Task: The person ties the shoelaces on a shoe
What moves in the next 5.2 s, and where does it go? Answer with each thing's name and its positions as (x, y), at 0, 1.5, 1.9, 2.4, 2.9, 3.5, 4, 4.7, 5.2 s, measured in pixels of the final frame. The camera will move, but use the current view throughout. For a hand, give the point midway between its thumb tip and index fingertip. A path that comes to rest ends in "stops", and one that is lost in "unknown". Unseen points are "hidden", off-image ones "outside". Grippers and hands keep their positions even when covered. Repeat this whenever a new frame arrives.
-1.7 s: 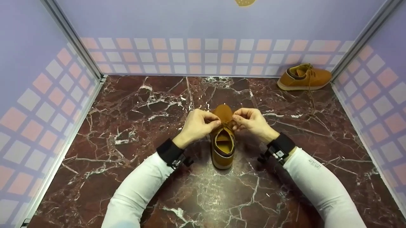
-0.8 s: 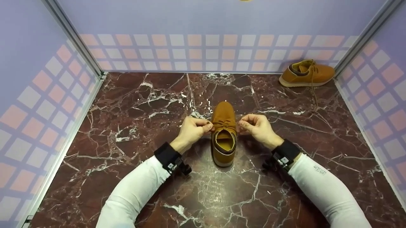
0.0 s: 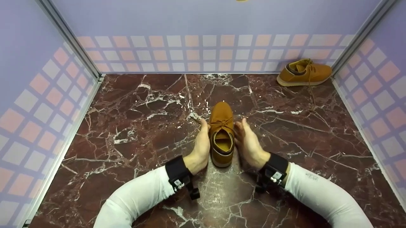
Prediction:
tan lace-up shoe: (222, 134) (203, 110) (201, 107) stops
left hand: (210, 120) (191, 93) (189, 91) (189, 90) (206, 84) (243, 128) (245, 138) stops
right hand: (238, 118) (212, 95) (209, 91) (210, 92) (223, 95) (257, 80) (273, 74) (282, 73) (288, 75)

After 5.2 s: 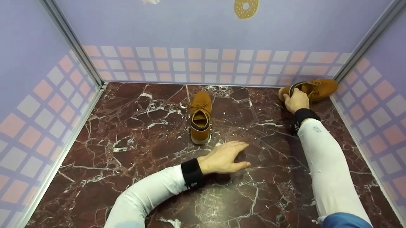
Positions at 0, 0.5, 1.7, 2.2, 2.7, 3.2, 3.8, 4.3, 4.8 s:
tan lace-up shoe: (310, 91) (302, 90) (250, 124) (241, 136) (242, 138) (238, 146) (238, 156) stops
left hand: (246, 151) (244, 144) (231, 125) (234, 130) (229, 126) (227, 135) (224, 144) (224, 144) (224, 128)
right hand: (287, 89) (284, 91) (245, 140) (239, 152) (255, 129) (244, 142) (247, 149) (246, 149) (255, 133)

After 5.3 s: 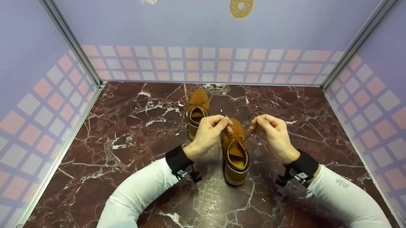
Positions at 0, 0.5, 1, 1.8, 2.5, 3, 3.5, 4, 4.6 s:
left hand: (228, 120) (235, 118) (239, 125) (234, 118) (234, 115) (235, 116) (235, 116) (235, 117) (235, 122)
right hand: (253, 118) (251, 113) (241, 111) (241, 120) (245, 121) (239, 123) (236, 127) (240, 130) (236, 136)

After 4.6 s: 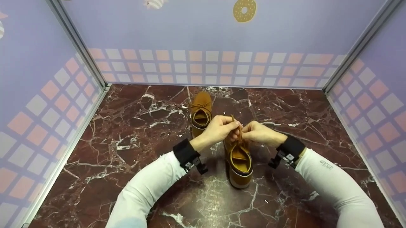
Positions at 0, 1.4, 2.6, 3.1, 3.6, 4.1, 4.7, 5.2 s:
left hand: (238, 124) (209, 106) (206, 129) (226, 142) (223, 146) (221, 151) (226, 145) (230, 137)
right hand: (239, 138) (270, 101) (262, 128) (247, 144) (248, 147) (252, 155) stops

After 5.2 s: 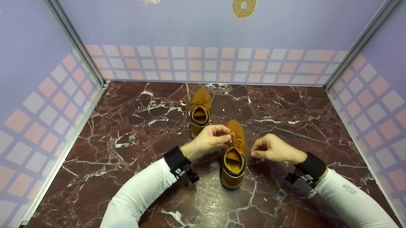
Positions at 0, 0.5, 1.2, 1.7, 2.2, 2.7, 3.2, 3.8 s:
tan lace-up shoe: (233, 154) (236, 154) (239, 155) stops
left hand: (229, 135) (231, 133) (234, 134) (237, 135) stops
right hand: (250, 153) (252, 142) (251, 126) (243, 122) (226, 118) (220, 122) (238, 127) (238, 134)

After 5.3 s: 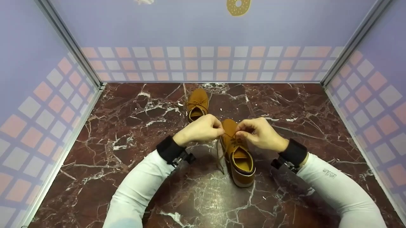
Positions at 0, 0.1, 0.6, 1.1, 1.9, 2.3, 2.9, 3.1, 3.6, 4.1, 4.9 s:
left hand: (220, 133) (222, 133) (226, 128) (233, 124) (251, 148) (252, 153) (240, 146) (231, 137) (239, 135) stops
right hand: (234, 132) (234, 132) (235, 131) (236, 131) (237, 132) (236, 132) (237, 132) (238, 132) (238, 133) (239, 145) (243, 140)

